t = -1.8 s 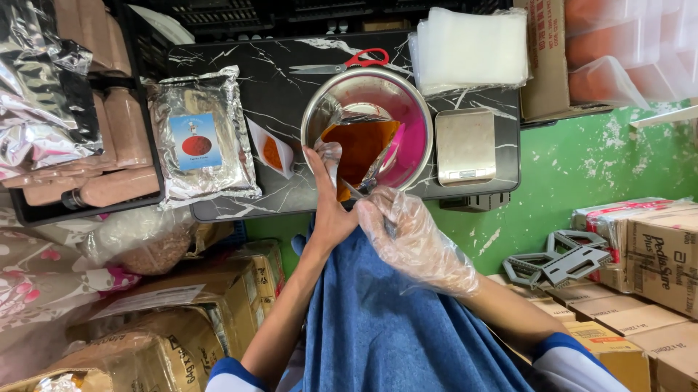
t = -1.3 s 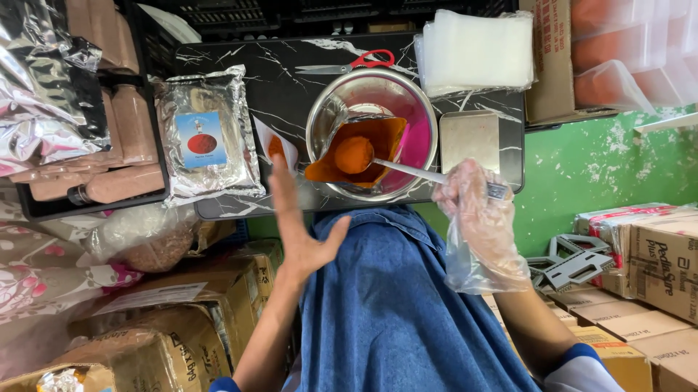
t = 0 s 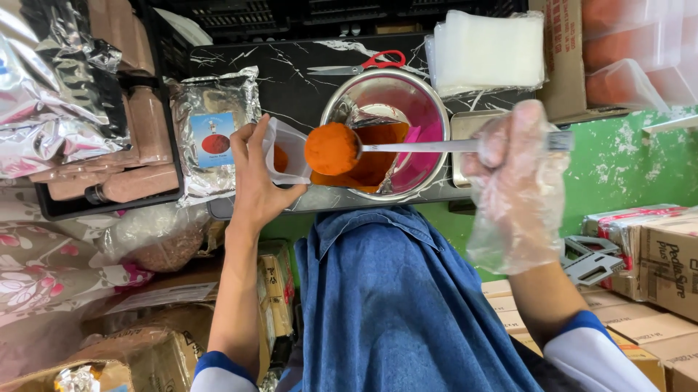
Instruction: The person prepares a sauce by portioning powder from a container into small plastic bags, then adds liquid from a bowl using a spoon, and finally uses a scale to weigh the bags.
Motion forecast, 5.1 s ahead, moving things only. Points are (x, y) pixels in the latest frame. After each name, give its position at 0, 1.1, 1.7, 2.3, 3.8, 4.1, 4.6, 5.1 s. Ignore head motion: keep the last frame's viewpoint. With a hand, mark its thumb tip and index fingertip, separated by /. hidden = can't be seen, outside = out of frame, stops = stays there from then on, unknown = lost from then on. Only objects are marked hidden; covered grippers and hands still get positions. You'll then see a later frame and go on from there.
long-handled metal ladle: (404, 147) (288, 171) (422, 152) (373, 169) (429, 152) (426, 154) (416, 158) (437, 155)
small clear plastic bag of orange powder: (284, 154) (284, 149) (289, 147) (289, 148) (289, 148) (289, 148) (294, 142) (290, 141)
left hand: (304, 181)/(267, 118) (311, 170)/(268, 121) (321, 176)/(257, 132) (308, 184)/(325, 171) (291, 185)/(234, 144) (316, 178)/(242, 123) (329, 165)/(262, 110) (308, 161)/(273, 105)
right hand: (527, 127)/(508, 131) (374, 94)/(361, 123) (530, 137)/(522, 149) (380, 186)/(383, 180) (513, 139)/(472, 169) (514, 129)/(480, 170) (497, 127)/(468, 169) (543, 127)/(513, 166)

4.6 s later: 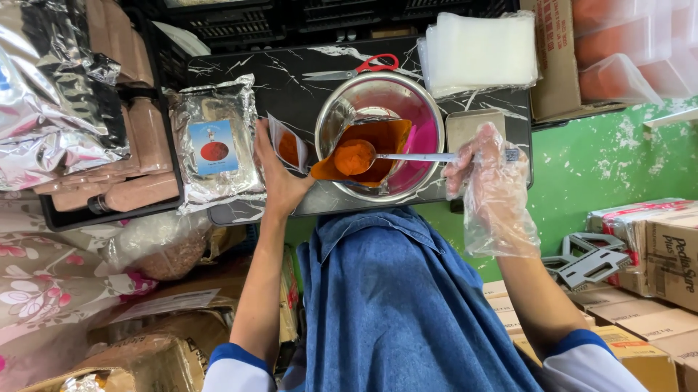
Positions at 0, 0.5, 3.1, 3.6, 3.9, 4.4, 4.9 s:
long-handled metal ladle: (406, 157) (426, 153) (317, 117) (361, 156) (385, 149) hidden hidden
small clear plastic bag of orange powder: (288, 146) (284, 145) (270, 150) (263, 140) (210, 137) (480, 172) (541, 132)
left hand: (324, 168)/(255, 116) (302, 164)/(266, 111) (303, 172)/(231, 139) (286, 149)/(235, 115) (256, 146)/(204, 104) (498, 214)/(496, 111) (545, 153)/(551, 92)
right hand: (484, 124)/(457, 166) (528, 121)/(501, 162) (396, 83)/(361, 98) (441, 141)/(427, 133) (436, 143)/(434, 131) (484, 161)/(449, 156) (538, 151)/(518, 148)

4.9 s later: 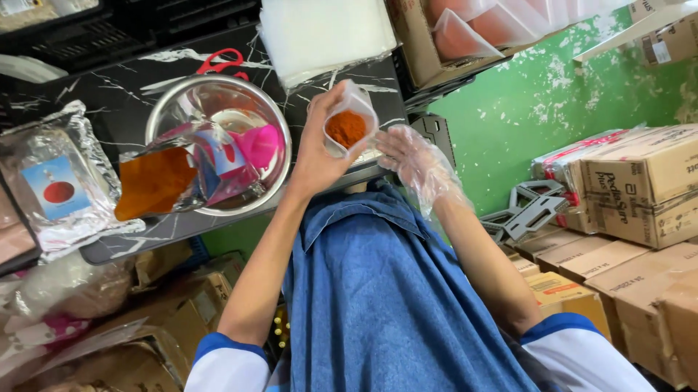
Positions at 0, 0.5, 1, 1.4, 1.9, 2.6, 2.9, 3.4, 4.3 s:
long-handled metal ladle: hidden hidden hidden hidden hidden (156, 193) (156, 195) (157, 191) (210, 154)
small clear plastic bag of orange powder: (349, 124) (343, 121) (343, 121) (353, 118) (159, 241) (102, 180) stops
open foil pouch of orange powder: (183, 172) (183, 172) (183, 172) (183, 172) (183, 172) (183, 172) (183, 172) (184, 162) (170, 155)
left hand: (366, 143)/(342, 81) (355, 184)/(298, 110) (345, 187)/(282, 115) (366, 140)/(343, 87) (220, 261)/(146, 186) (147, 192)/(64, 164) (163, 222)/(145, 199) (127, 219)/(138, 170) (127, 184)/(144, 136)
right hand: (403, 130)/(388, 129) (416, 132)/(423, 113) (397, 161)/(416, 109) (412, 155)/(429, 114) (306, 158)/(303, 117) (154, 181)/(152, 178) (160, 187)/(160, 190) (188, 192)/(179, 198) (265, 151)/(254, 156)

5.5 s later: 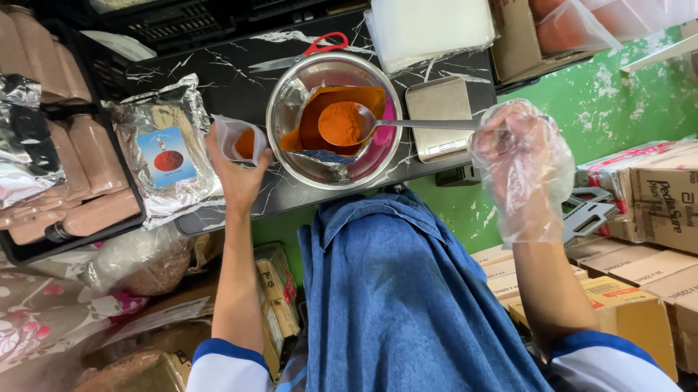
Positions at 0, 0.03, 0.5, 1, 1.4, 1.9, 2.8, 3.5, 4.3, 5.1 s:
long-handled metal ladle: (406, 123) (405, 123) (337, 127) (358, 120) (374, 115) (393, 110) hidden hidden hidden (344, 118)
small clear plastic bag of orange powder: (240, 142) (241, 142) (257, 153) (233, 146) (237, 145) (229, 156) (470, 102) (463, 106) (472, 98) (193, 191)
left hand: (276, 152)/(223, 120) (273, 152)/(221, 121) (288, 171)/(233, 118) (278, 161)/(214, 118) (287, 158)/(216, 115) (264, 165)/(194, 121) (490, 121)/(473, 60) (439, 173)/(400, 110) (481, 126)/(472, 67) (248, 188)/(201, 162)
right hand: (506, 115)/(500, 130) (508, 113)/(503, 130) (425, 100)/(413, 90) (274, 136)/(244, 145) (247, 138)/(238, 112) (472, 87)/(467, 73) (517, 88)/(482, 84) (525, 139)/(534, 107) (534, 135)/(538, 110) (355, 107)/(356, 104)

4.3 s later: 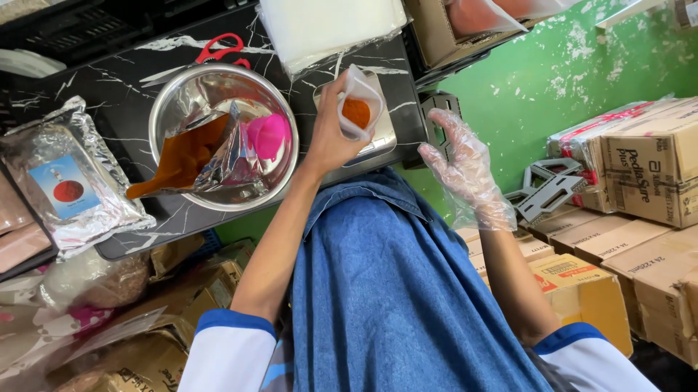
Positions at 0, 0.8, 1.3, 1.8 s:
long-handled metal ladle: hidden (170, 163) (166, 165) (192, 160)
small clear plastic bag of orange powder: (359, 107) (0, 264) (117, 191) (117, 190)
left hand: (376, 134)/(349, 74) (59, 256)/outside (159, 189)/(90, 178) (145, 191)/(85, 178)
right hand: (421, 145)/(430, 115) (179, 151)/(179, 147) (176, 147)/(176, 166) (238, 133)/(237, 157)

